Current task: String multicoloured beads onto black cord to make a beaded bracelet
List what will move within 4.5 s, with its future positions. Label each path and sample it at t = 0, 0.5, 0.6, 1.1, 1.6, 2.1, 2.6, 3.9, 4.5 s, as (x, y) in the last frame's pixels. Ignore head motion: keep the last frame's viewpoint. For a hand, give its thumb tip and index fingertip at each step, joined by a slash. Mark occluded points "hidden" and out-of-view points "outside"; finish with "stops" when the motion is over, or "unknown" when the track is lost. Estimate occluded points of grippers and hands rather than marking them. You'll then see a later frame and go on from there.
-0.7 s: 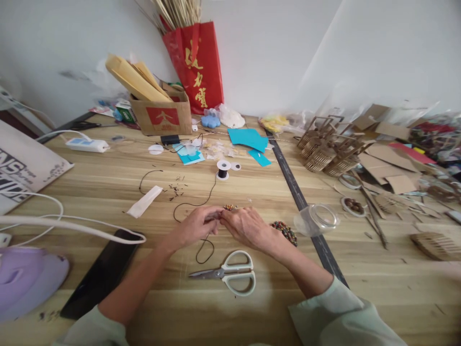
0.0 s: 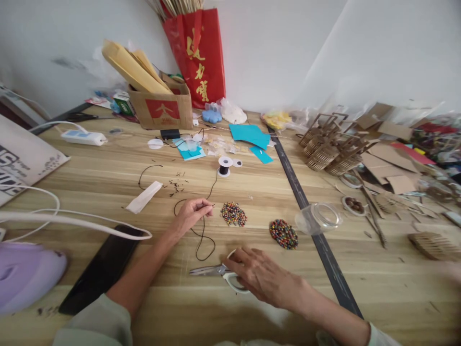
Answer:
white-handled scissors: (224, 270) (225, 304) (224, 307) (230, 301) stops
black cord: (203, 223) (203, 224) (204, 226) (199, 234) (198, 230) stops
left hand: (214, 207)/(213, 210) (216, 211)/(216, 212) (217, 212)/(218, 213) (223, 215)/(221, 217) (226, 220)/(226, 223) (225, 221)/(223, 224) (222, 217)/(222, 220) stops
right hand: (242, 276)/(228, 268) (243, 316)/(231, 302) (241, 317)/(232, 301) (233, 276)/(229, 270) (226, 220)/(227, 219) (228, 221)/(226, 224) (240, 209)/(233, 207) (241, 203)/(236, 206) (239, 209)/(234, 210)

